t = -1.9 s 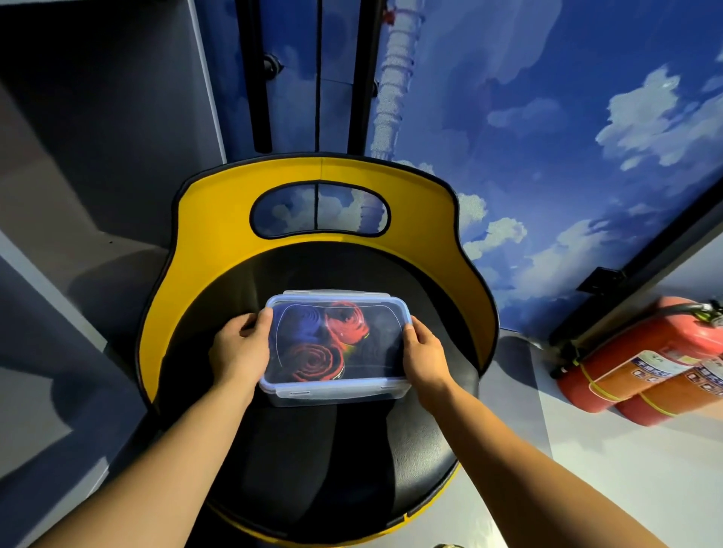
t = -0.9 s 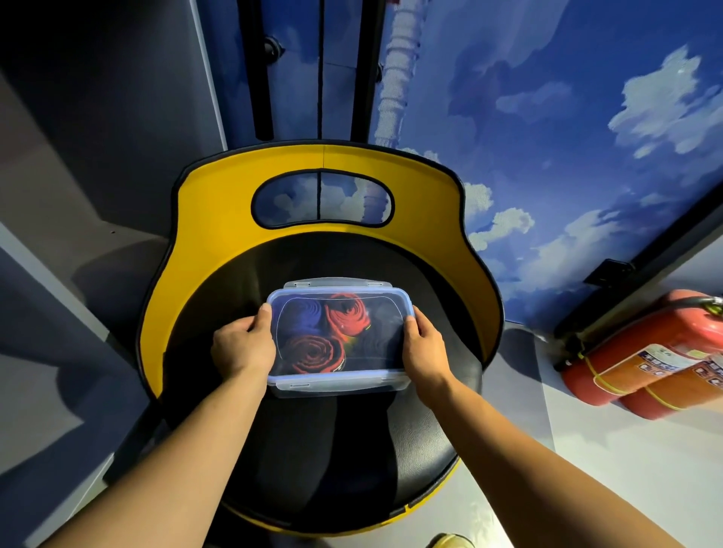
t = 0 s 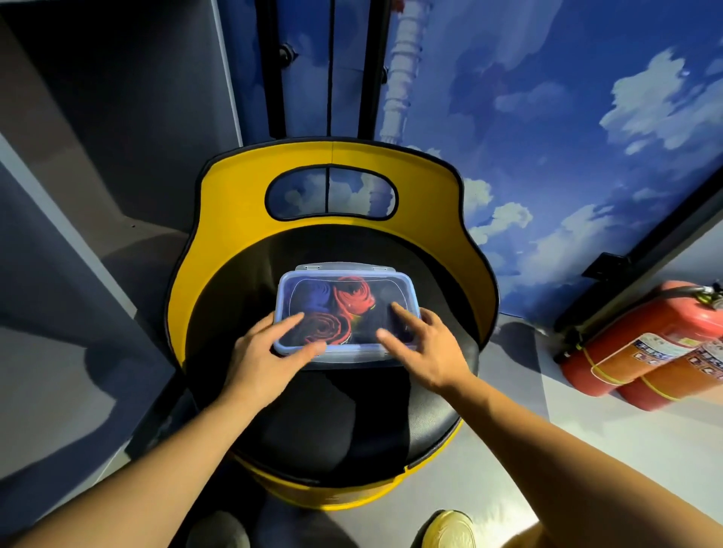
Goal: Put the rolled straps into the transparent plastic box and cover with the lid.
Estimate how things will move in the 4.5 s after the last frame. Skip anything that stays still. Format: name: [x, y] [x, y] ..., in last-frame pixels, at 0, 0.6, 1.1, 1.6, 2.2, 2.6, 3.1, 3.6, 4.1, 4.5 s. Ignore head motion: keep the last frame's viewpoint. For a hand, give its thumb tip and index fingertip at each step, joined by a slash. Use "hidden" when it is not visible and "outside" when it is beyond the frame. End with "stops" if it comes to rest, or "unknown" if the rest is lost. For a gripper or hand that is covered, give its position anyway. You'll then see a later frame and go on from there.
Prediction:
transparent plastic box with blue-rimmed lid: [347, 314] [347, 314] [346, 311] [347, 307] [347, 307] [344, 303] [343, 305] [340, 304] [339, 300] [347, 305]
left hand: [320, 343]/[300, 313] [313, 367]/[299, 323] [317, 362]/[300, 317] [318, 351]/[293, 302] [298, 308]/[277, 297] [288, 293]/[287, 287] [308, 316]/[306, 328] [320, 310]/[306, 305] [306, 294]/[283, 275] [301, 319]/[271, 297]
right hand: [382, 334]/[394, 305] [382, 365]/[396, 305] [382, 352]/[394, 305] [381, 348]/[392, 300] [396, 309]/[406, 318] [363, 323]/[368, 337] [389, 304]/[384, 331] [385, 316]/[383, 326] [374, 323]/[378, 341] [414, 301]/[407, 308]

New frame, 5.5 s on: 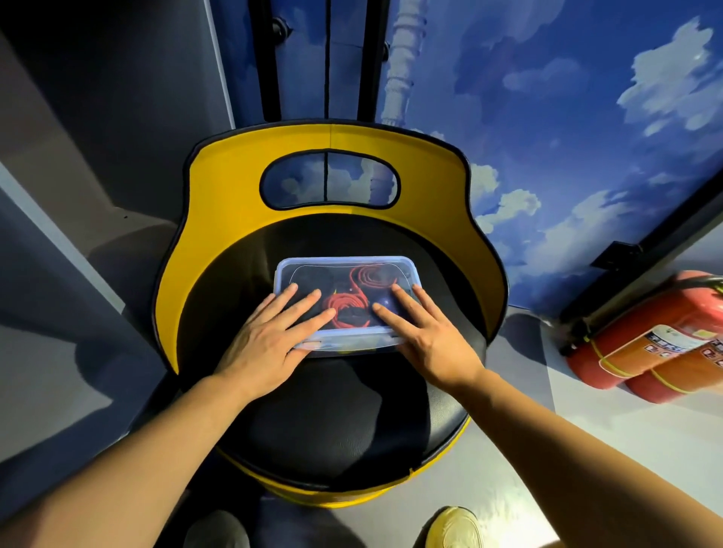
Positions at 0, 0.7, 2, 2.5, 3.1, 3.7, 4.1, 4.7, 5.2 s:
left hand: [312, 341]/[328, 307] [323, 354]/[330, 312] [387, 337]/[392, 300] [384, 338]/[390, 304] [381, 335]/[386, 307] [369, 339]/[383, 310] [373, 342]/[386, 311] [381, 334]/[384, 313] [384, 332]/[382, 308]
right hand: [393, 336]/[381, 301] [387, 346]/[379, 304] [407, 334]/[406, 297] [410, 333]/[408, 298] [408, 333]/[406, 301] [410, 334]/[408, 298] [412, 330]/[406, 297] [406, 342]/[408, 299] [405, 335]/[405, 300]

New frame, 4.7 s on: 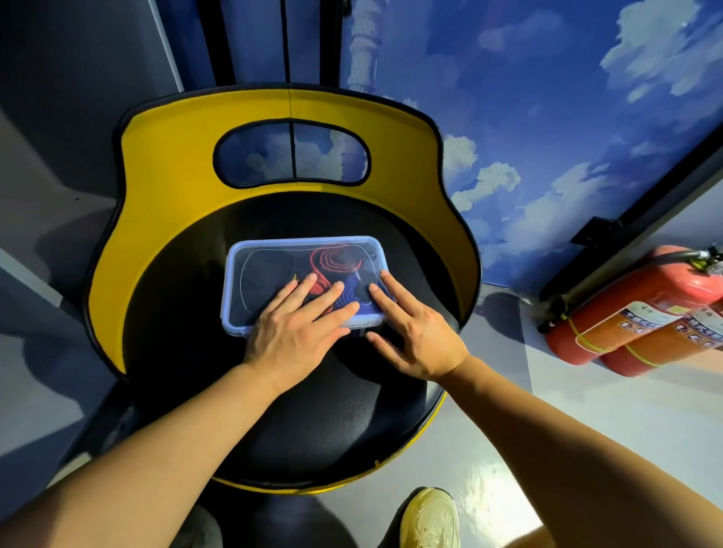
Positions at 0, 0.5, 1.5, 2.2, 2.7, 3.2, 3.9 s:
left hand: [344, 323]/[348, 300] [348, 320]/[346, 294] [267, 334]/[236, 280] [245, 289]/[211, 269] [221, 271]/[221, 260] [252, 314]/[227, 284] [251, 330]/[227, 288]
right hand: [371, 330]/[373, 284] [370, 323]/[371, 285] [339, 329]/[366, 272] [359, 283]/[385, 260] [380, 264]/[376, 257] [346, 312]/[367, 286] [355, 318]/[378, 279]

